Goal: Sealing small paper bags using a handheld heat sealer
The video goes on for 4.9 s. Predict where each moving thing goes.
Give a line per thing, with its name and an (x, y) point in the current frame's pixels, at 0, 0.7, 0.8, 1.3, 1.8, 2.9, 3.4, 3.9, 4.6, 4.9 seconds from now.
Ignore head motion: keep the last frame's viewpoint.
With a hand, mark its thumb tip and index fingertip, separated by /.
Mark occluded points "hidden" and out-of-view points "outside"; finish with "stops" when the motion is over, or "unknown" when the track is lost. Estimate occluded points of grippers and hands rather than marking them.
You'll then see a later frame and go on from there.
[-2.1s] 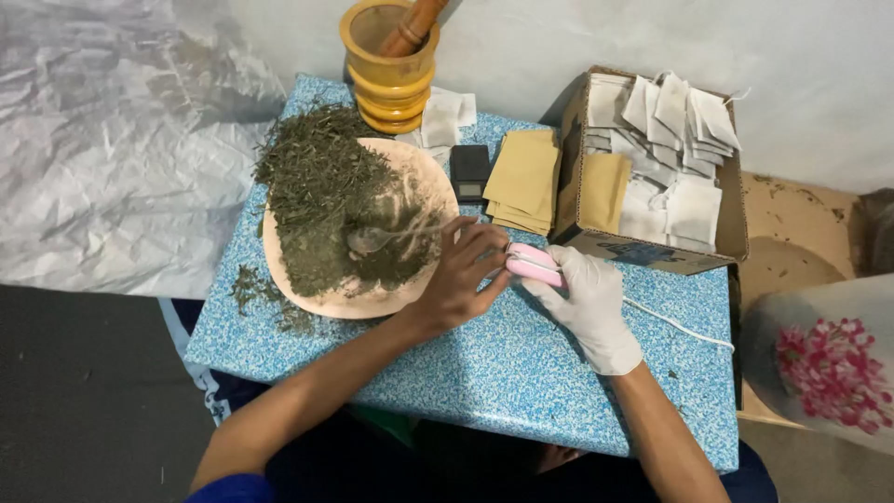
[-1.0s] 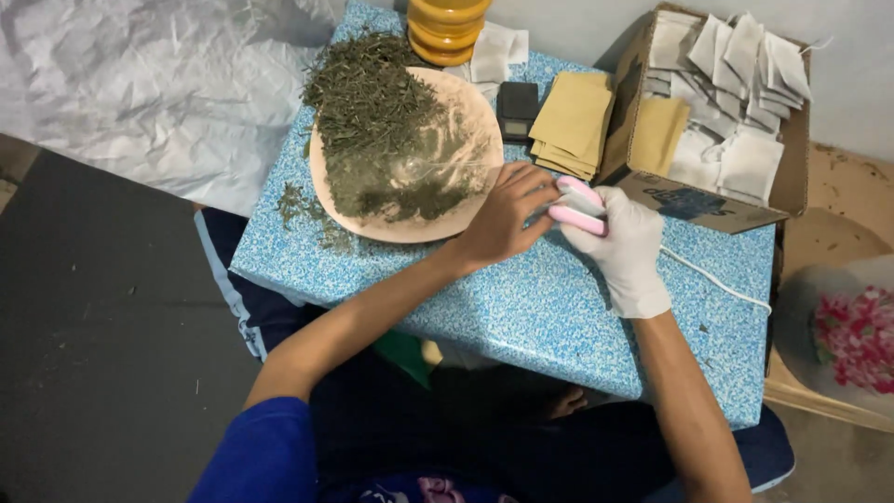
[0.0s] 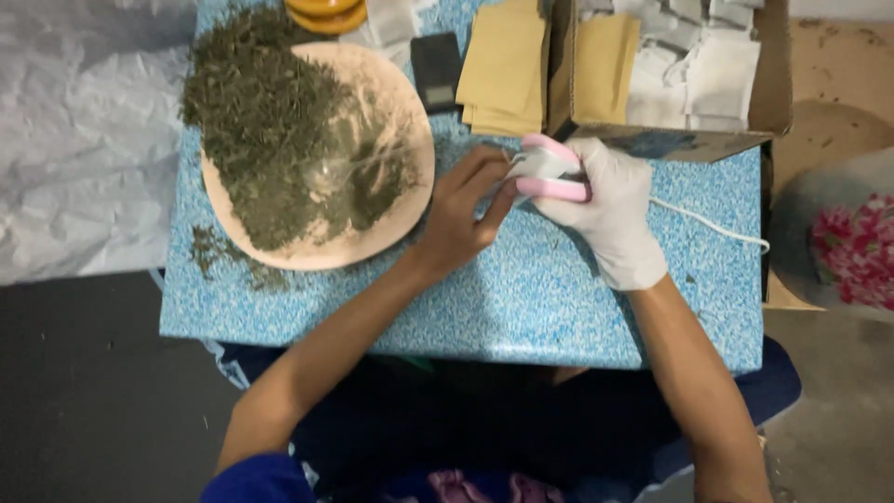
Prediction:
pink handheld heat sealer: (555, 172) (549, 166) (551, 165) (548, 167) (555, 167) (561, 166) (570, 162) (628, 138) (555, 172) (560, 147)
small white paper tea bag: (538, 168) (513, 183) (515, 181) (514, 181) (520, 181) (518, 176) (509, 166) (482, 132) (498, 167) (491, 167)
left hand: (519, 179)/(522, 176) (509, 167)/(518, 169) (507, 167)/(518, 165) (512, 169)/(521, 164) (524, 168)/(525, 168) (525, 160)/(517, 170) (506, 152)/(501, 162) (462, 134)/(471, 142) (486, 161)/(484, 163) (474, 157)/(476, 165)
right hand: (520, 197)/(560, 159) (519, 190)/(557, 162) (514, 194)/(554, 163) (518, 188)/(556, 165) (528, 185)/(566, 161) (536, 184)/(574, 162) (541, 180)/(583, 163) (573, 162)/(609, 139) (527, 204)/(563, 159) (532, 180)/(571, 133)

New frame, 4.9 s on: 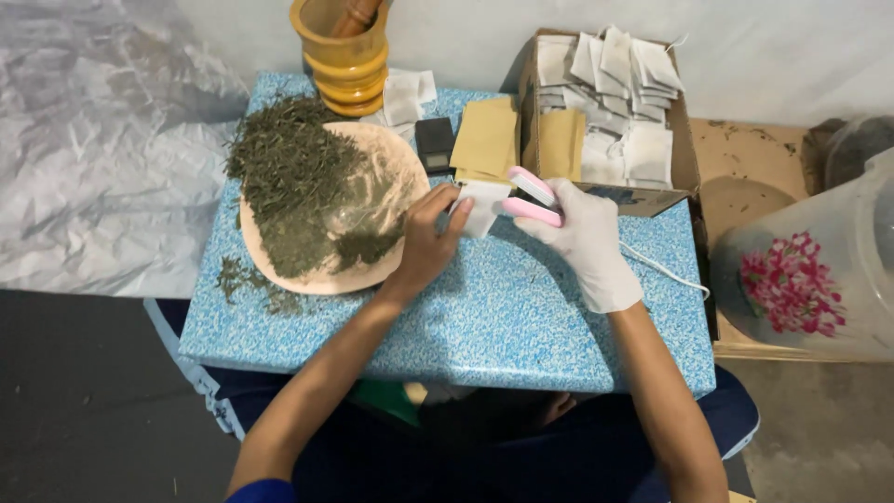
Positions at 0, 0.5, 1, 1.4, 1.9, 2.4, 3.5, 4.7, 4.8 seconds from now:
pink handheld heat sealer: (534, 200) (516, 216) (512, 218) (511, 221) (514, 219) (516, 218) (520, 216) (533, 210) (533, 210)
small white paper tea bag: (482, 207) (491, 230) (487, 238) (489, 229) (490, 230) (486, 227) (485, 219) (483, 204) (482, 204)
left hand: (470, 198)/(470, 207) (488, 215)/(489, 226) (489, 215)/(491, 226) (495, 218)/(490, 214) (495, 214)/(491, 214) (495, 212)/(492, 217) (490, 207)/(488, 213) (476, 193)/(475, 202) (475, 195)/(474, 202)
right hand: (513, 225)/(541, 191) (492, 240)/(521, 209) (492, 236)/(518, 216) (494, 234)/(520, 218) (496, 233)/(522, 219) (495, 232)/(524, 219) (499, 228)/(529, 218) (511, 222)/(544, 216) (510, 223)/(542, 217)

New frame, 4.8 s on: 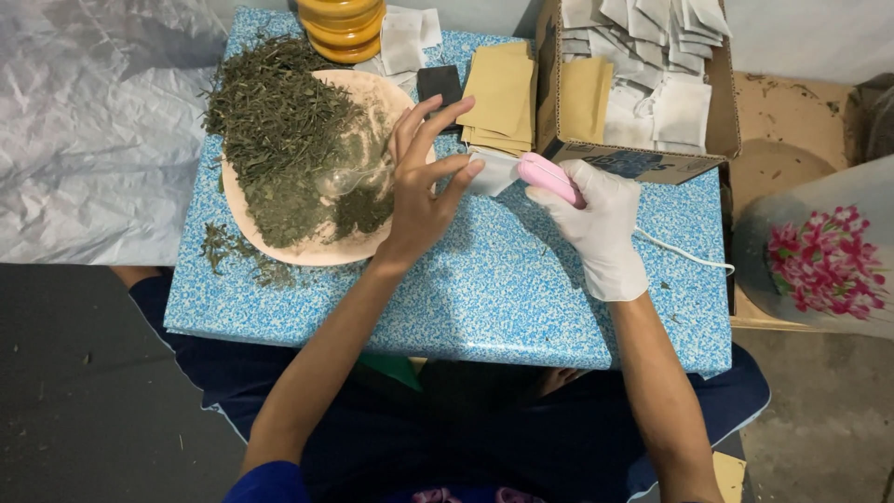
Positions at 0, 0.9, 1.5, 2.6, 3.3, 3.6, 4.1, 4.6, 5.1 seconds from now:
pink handheld heat sealer: (548, 177) (549, 176) (529, 181) (535, 173) (537, 173) (528, 168) (521, 170) (520, 170) (511, 181)
left hand: (484, 160)/(482, 168) (479, 167)/(477, 177) (475, 162)/(478, 175) (478, 165)/(476, 171) (481, 164)/(477, 172) (481, 167)/(480, 173) (486, 170)/(479, 173) (485, 172)/(480, 176) (487, 185)/(488, 157)
right hand: (521, 192)/(557, 185) (521, 193)/(549, 171) (509, 205)/(532, 167) (515, 193)/(546, 157) (516, 196)/(554, 155) (510, 198)/(550, 162) (500, 192)/(548, 174) (502, 189)/(551, 179) (496, 202)/(539, 185)

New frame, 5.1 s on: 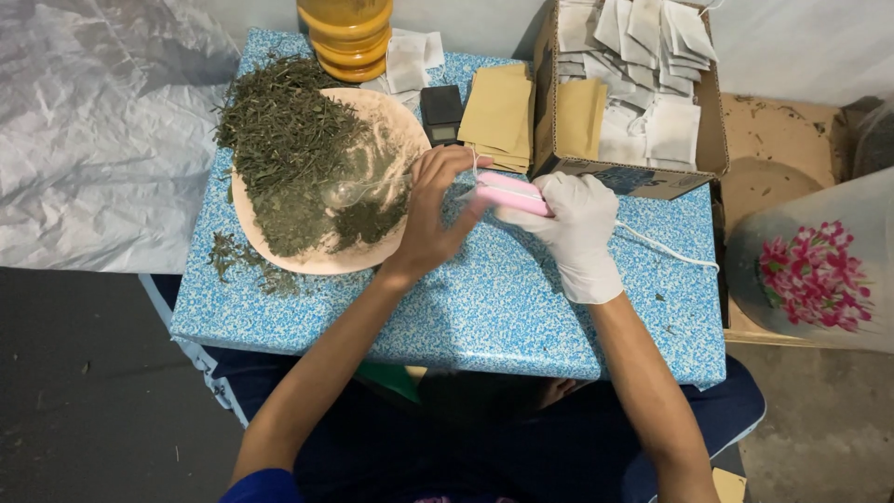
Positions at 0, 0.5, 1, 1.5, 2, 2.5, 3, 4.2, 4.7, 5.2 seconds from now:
pink handheld heat sealer: (511, 194) (507, 200) (512, 206) (511, 205) (518, 199) (522, 196) (532, 192) (546, 185) (573, 180) (533, 189)
small white paper tea bag: hidden hidden hidden (500, 223) (508, 215) (505, 213) (501, 203) (497, 194) (468, 173) (468, 173)
left hand: (488, 197)/(490, 172) (503, 208)/(501, 189) (513, 220)/(510, 196) (512, 220)/(508, 195) (511, 213)/(515, 208) (514, 209)/(515, 209) (510, 204)/(501, 209) (499, 190)/(489, 204) (468, 175)/(467, 182) (469, 173)/(476, 176)
right hand: (497, 214)/(538, 198) (496, 214)/(534, 202) (541, 186)/(554, 197) (544, 188)/(551, 202) (554, 184)/(557, 199) (562, 181)/(559, 196) (567, 178)/(566, 191) (586, 170)/(582, 188) (616, 157)/(608, 186) (502, 221)/(553, 184)

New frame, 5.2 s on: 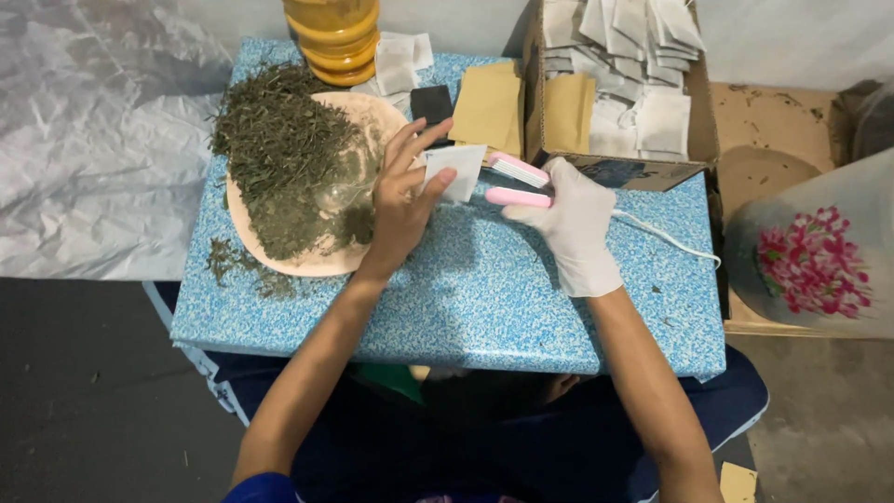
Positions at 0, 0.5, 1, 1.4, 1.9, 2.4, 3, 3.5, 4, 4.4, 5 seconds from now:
pink handheld heat sealer: (521, 184) (515, 179) (507, 183) (508, 185) (504, 189) (500, 196) (502, 192) (504, 192) (506, 190) stops
small white paper tea bag: (454, 170) (467, 183) (474, 192) (479, 203) (479, 208) (481, 214) hidden hidden (478, 210) (477, 205) (475, 199)
left hand: (455, 170)/(463, 174) (468, 183)/(476, 181) (470, 185)/(469, 196) (474, 191)/(485, 192) (478, 194)/(486, 198) (492, 210)/(487, 181) (494, 213)/(484, 194) (489, 204)/(476, 206) (487, 197)/(473, 205) (484, 193)/(475, 203) (484, 189)/(474, 198)
right hand: (491, 218)/(542, 179) (495, 207)/(530, 167) (492, 207)/(518, 176) (494, 208)/(520, 181) (489, 208)/(515, 183) stops

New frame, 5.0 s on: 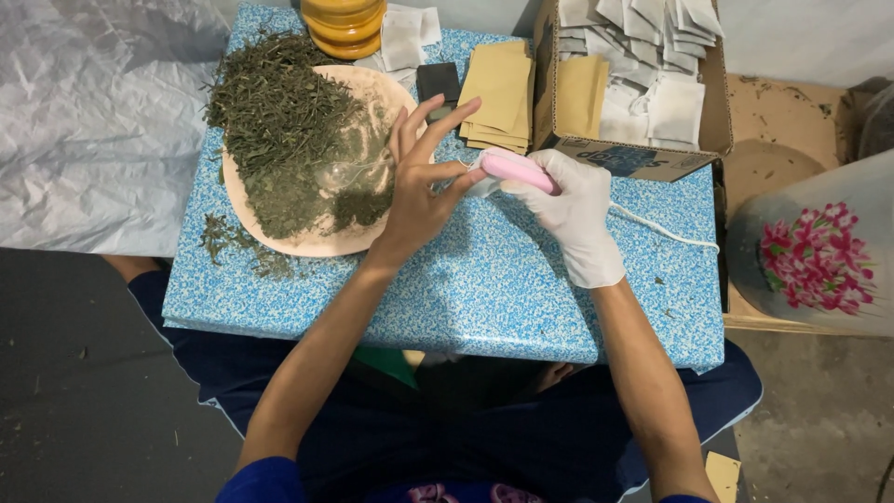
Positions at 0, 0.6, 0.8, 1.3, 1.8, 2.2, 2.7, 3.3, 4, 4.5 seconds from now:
pink handheld heat sealer: (518, 170) (524, 168) (527, 167) (534, 167) (575, 147) (553, 152) (532, 160) stops
small white paper tea bag: (483, 182) (483, 174) (481, 170) (476, 164) (446, 136) (461, 139) (476, 144) (489, 155) (487, 167) (488, 173)
left hand: (493, 171)/(483, 181) (485, 167)/(477, 188) (481, 166)/(474, 185) (473, 159)/(469, 176) (434, 136)/(440, 153) (453, 136)/(446, 153) (468, 141)/(457, 158) (483, 161)/(478, 178) (484, 152)/(493, 128) (490, 161)/(485, 157)
right hand: (496, 185)/(524, 173) (507, 180)/(530, 179) (509, 181)/(534, 180) (516, 178)/(537, 174) (559, 162)/(579, 163) (532, 175)/(561, 148) (512, 181)/(541, 151) stops

